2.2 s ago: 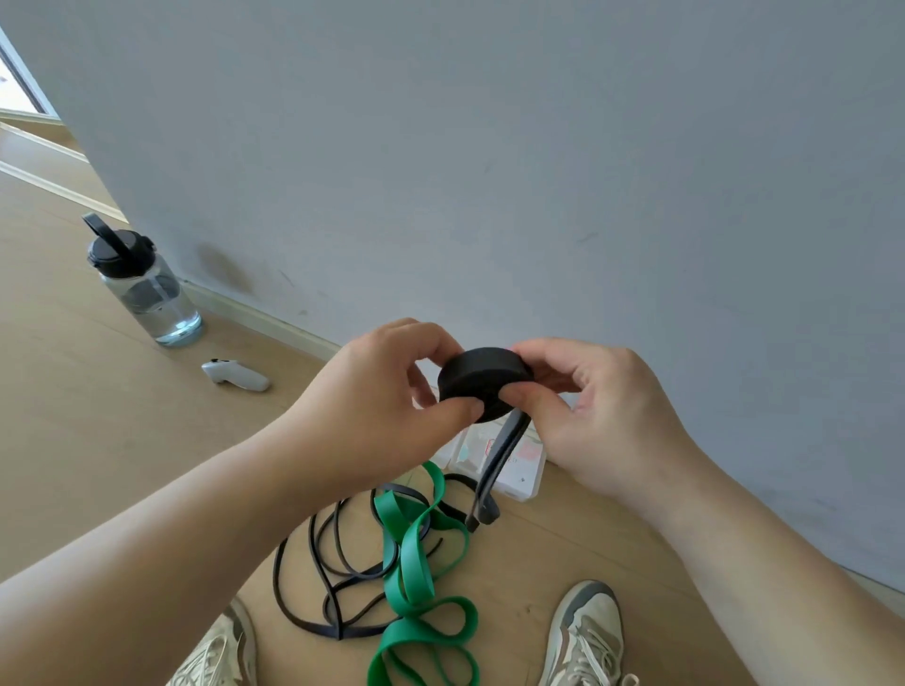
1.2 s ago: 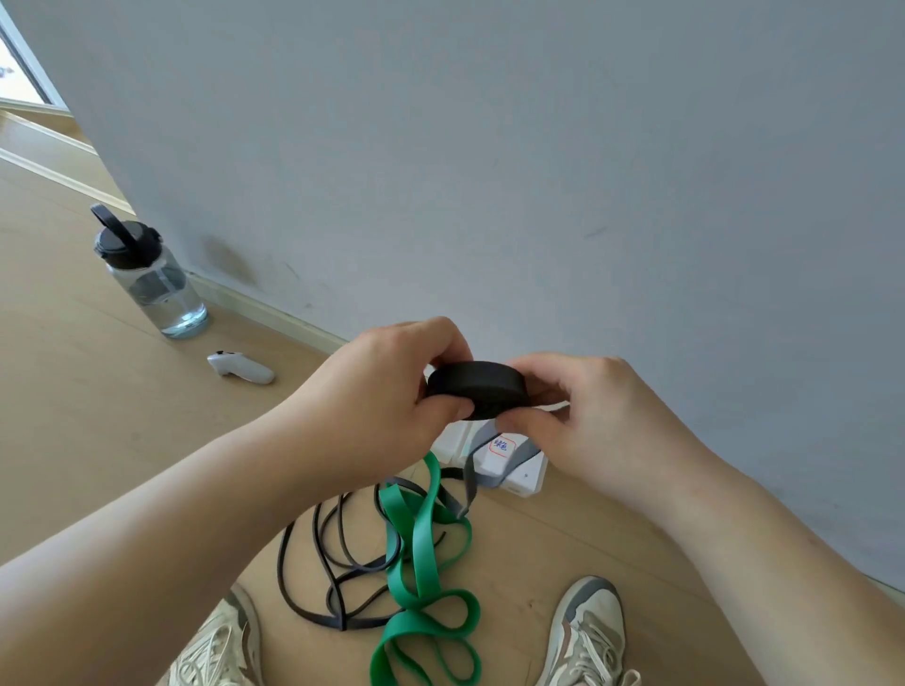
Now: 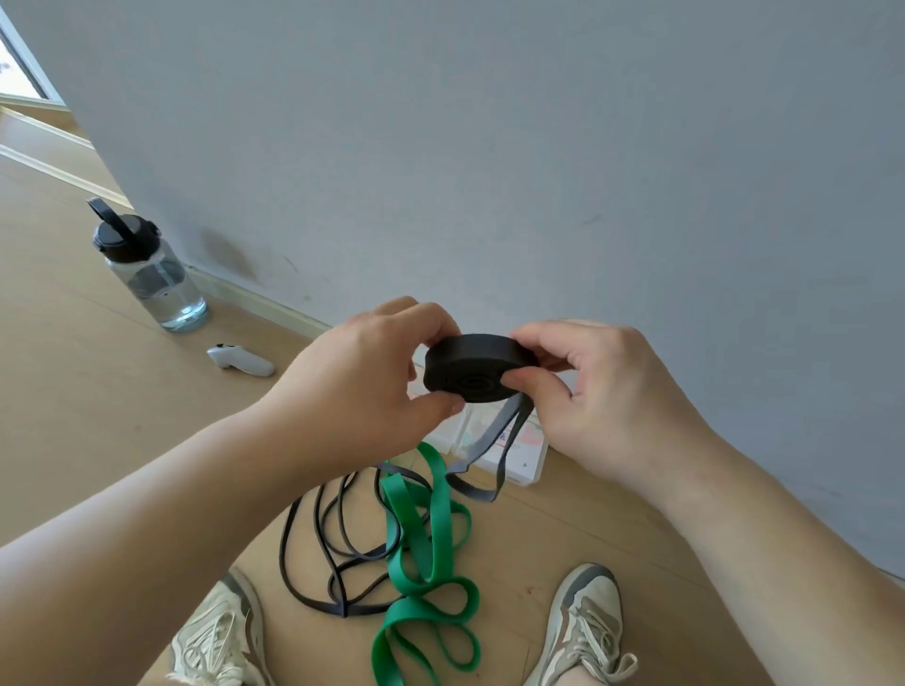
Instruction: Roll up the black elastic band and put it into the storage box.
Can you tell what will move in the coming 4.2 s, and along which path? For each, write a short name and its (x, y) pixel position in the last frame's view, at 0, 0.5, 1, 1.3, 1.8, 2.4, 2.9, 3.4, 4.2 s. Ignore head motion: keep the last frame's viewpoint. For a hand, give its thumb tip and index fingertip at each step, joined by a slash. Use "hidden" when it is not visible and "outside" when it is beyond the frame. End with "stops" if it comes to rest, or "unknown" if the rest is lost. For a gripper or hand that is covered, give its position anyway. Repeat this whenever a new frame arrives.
wide black elastic band: (479, 368) (474, 365) (466, 381) (476, 376) (469, 364) (462, 372) (470, 389) (470, 387) (470, 395)
left hand: (460, 394)/(464, 356) (465, 373)/(461, 351) (455, 384)/(451, 365) (454, 382)/(458, 359) (451, 364)/(449, 342) (449, 369)/(444, 351) (461, 388)/(461, 369) (445, 382)/(446, 361) (453, 394)/(459, 363)
right hand: (514, 369)/(497, 360) (511, 377)/(491, 346) (501, 395)/(484, 370) (502, 382)/(490, 371) (508, 385)/(491, 362) (506, 392)/(485, 363) (499, 392)/(481, 362) (508, 405)/(493, 382) (503, 402)/(489, 396)

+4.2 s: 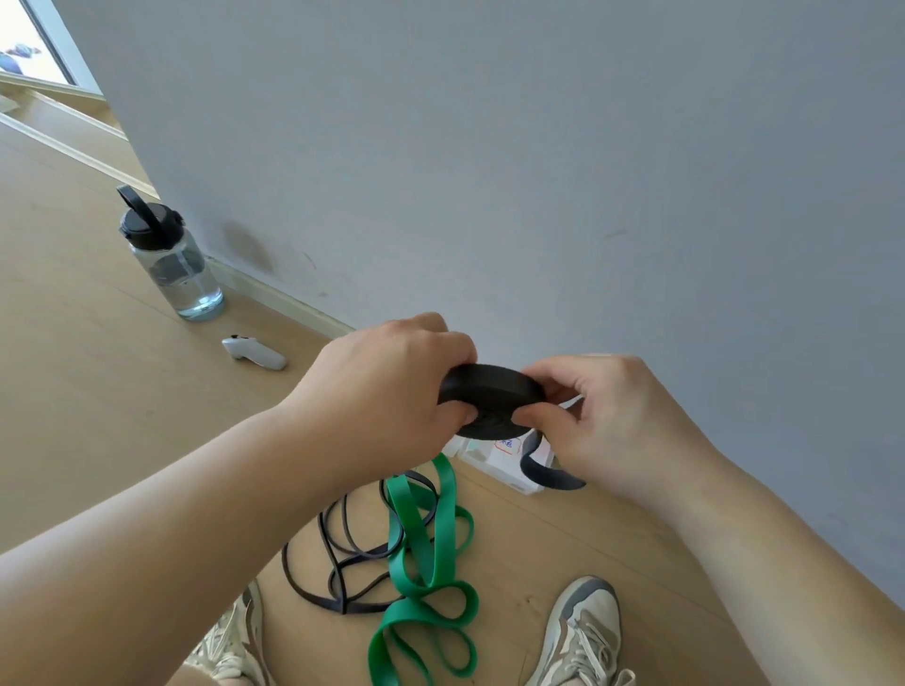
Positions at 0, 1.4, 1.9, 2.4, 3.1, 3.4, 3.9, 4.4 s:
wide black elastic band: (491, 400) (475, 397) (479, 411) (493, 413) (484, 393) (496, 391) (493, 426) (493, 410)
left hand: (475, 398)/(481, 368) (455, 392)/(456, 373) (457, 404)/(473, 389) (482, 410)/(486, 378) (467, 387)/(462, 372) (476, 391)/(472, 379) (491, 414)/(482, 402) (485, 391)/(481, 382)
right hand: (522, 409)/(509, 401) (524, 411)/(504, 385) (533, 414)/(520, 381) (528, 404)/(517, 373) (525, 390)/(542, 372) (529, 365)/(533, 347) (505, 405)/(507, 378) (518, 390)/(516, 368)

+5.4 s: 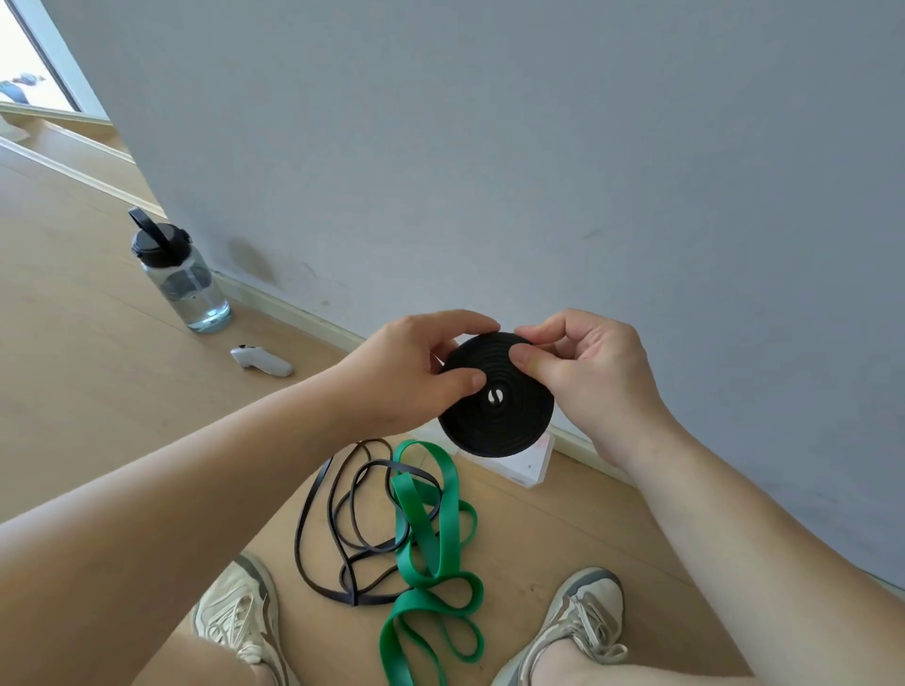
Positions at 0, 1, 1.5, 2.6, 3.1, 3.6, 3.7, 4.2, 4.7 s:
wide black elastic band: (495, 395) (418, 409) (408, 443) (411, 454) (415, 445) (405, 454) (400, 447) (410, 397) (398, 397)
translucent hinged storage box: (431, 431) (431, 431) (431, 431) (429, 413) (428, 406) (430, 416) (430, 413) (441, 405) (427, 390)
left hand: (479, 373)/(500, 327) (412, 393)/(424, 374) (401, 427)/(406, 412) (400, 436)/(402, 421) (405, 430)/(406, 412) (395, 435)/(396, 418) (390, 431)/(392, 413) (402, 386)/(403, 365) (387, 384)/(385, 363)
right hand: (513, 350)/(516, 341) (424, 382)/(426, 381) (432, 417)/(434, 402) (424, 429)/(435, 400) (427, 421)/(434, 403) (435, 392)/(439, 383) (441, 387)/(442, 375) (440, 374)/(436, 364) (446, 350)/(444, 336)

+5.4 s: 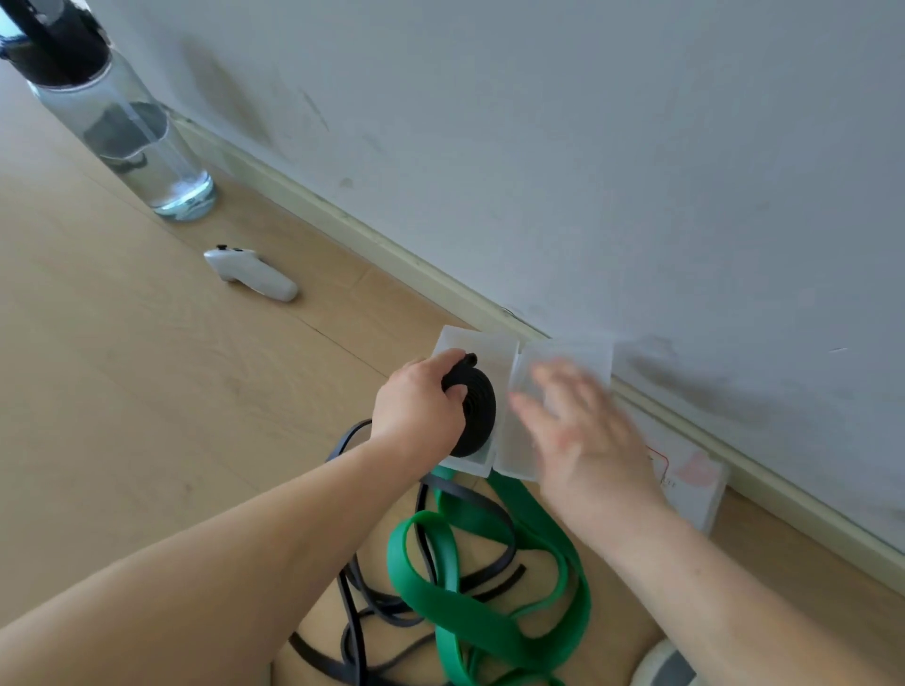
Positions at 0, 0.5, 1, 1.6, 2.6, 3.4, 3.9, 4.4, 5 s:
wide black elastic band: (471, 409) (467, 444) (468, 465) (455, 481) (469, 412) (459, 450) (465, 459) stops
translucent hinged storage box: (509, 402) (512, 471) (505, 516) (503, 539) (488, 469) (470, 514) (467, 517) stops
left hand: (455, 381)/(462, 344) (471, 420)/(498, 390) (473, 443)/(478, 421) (451, 501)/(454, 421) (428, 394)/(461, 370) (454, 509)/(467, 403) (456, 516)/(463, 420) (456, 519)/(467, 416) (458, 516)/(471, 414)
right hand: (567, 447)/(527, 405) (486, 410)/(482, 392) (490, 439)/(499, 435) (489, 450)/(462, 432) (505, 399)/(491, 382) (490, 429)/(480, 421) (489, 435)/(472, 427) (483, 443)/(476, 422) (488, 458)/(490, 453)

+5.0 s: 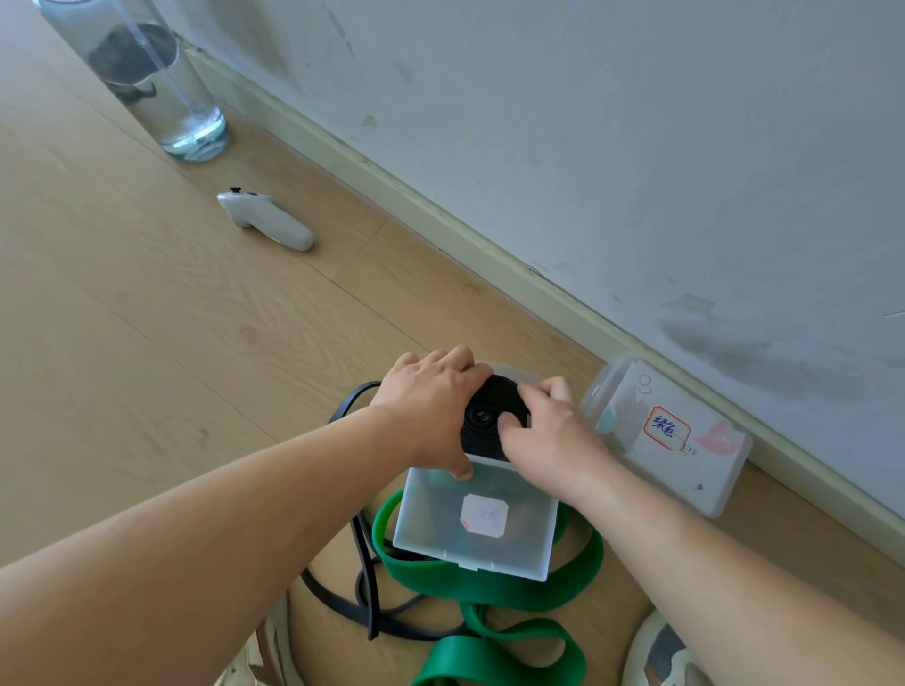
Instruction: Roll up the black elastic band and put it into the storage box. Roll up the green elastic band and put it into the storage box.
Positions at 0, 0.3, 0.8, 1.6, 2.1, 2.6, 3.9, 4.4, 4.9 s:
wide black elastic band: (489, 416) (489, 420) (484, 412) (487, 422) (494, 388) (460, 338) stops
green elastic band: (488, 590) (488, 590) (488, 590) (488, 590) (488, 590) (488, 590) (488, 590) (494, 581) (497, 562)
translucent hinged storage box: (481, 477) (484, 479) (484, 479) (489, 483) (504, 444) (501, 366) (448, 292) (477, 279) (477, 279)
left hand: (476, 473)/(492, 373) (478, 470)/(485, 390) (479, 466)/(494, 376) (481, 463)/(500, 370) (469, 358)/(488, 326) (399, 337)/(408, 334) (455, 383)/(440, 366) (468, 489)/(439, 438) (518, 368)/(489, 350)
right hand: (508, 417)/(510, 413) (483, 402)/(489, 405) (478, 437)/(498, 363) (484, 472)/(492, 371) (485, 447)/(508, 369) (498, 390)/(509, 366) (495, 345)/(509, 311) (512, 455)/(528, 404) (458, 426)/(476, 359)

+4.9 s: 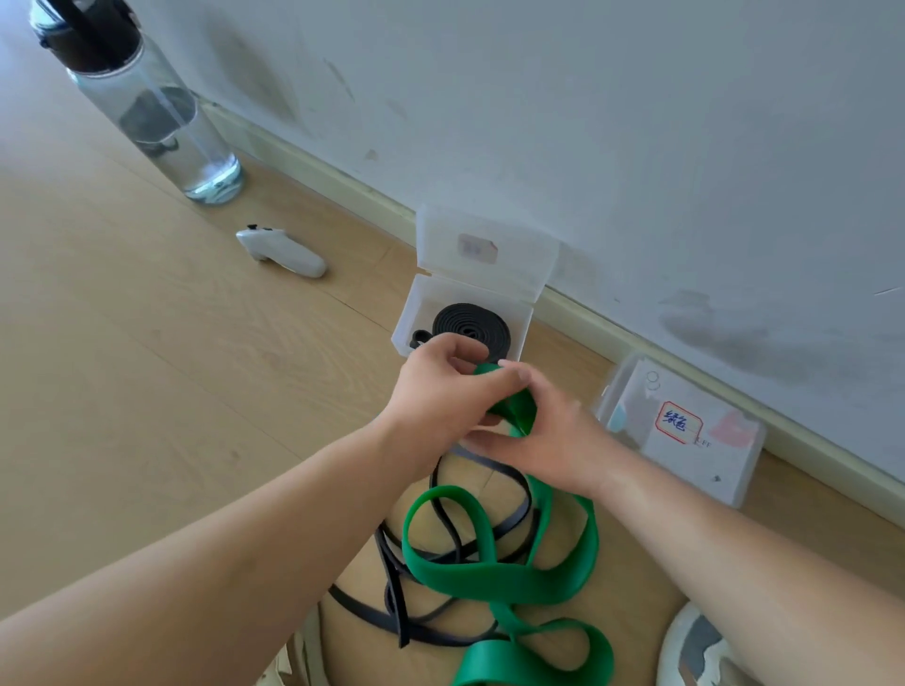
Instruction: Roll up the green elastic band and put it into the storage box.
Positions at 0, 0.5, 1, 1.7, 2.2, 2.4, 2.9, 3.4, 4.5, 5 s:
green elastic band: (509, 545) (532, 539) hidden hidden hidden hidden hidden hidden hidden hidden
left hand: (523, 371)/(495, 356) (550, 379)/(536, 353) unknown
right hand: (471, 430)/(484, 366) (506, 413)/(532, 430) unknown

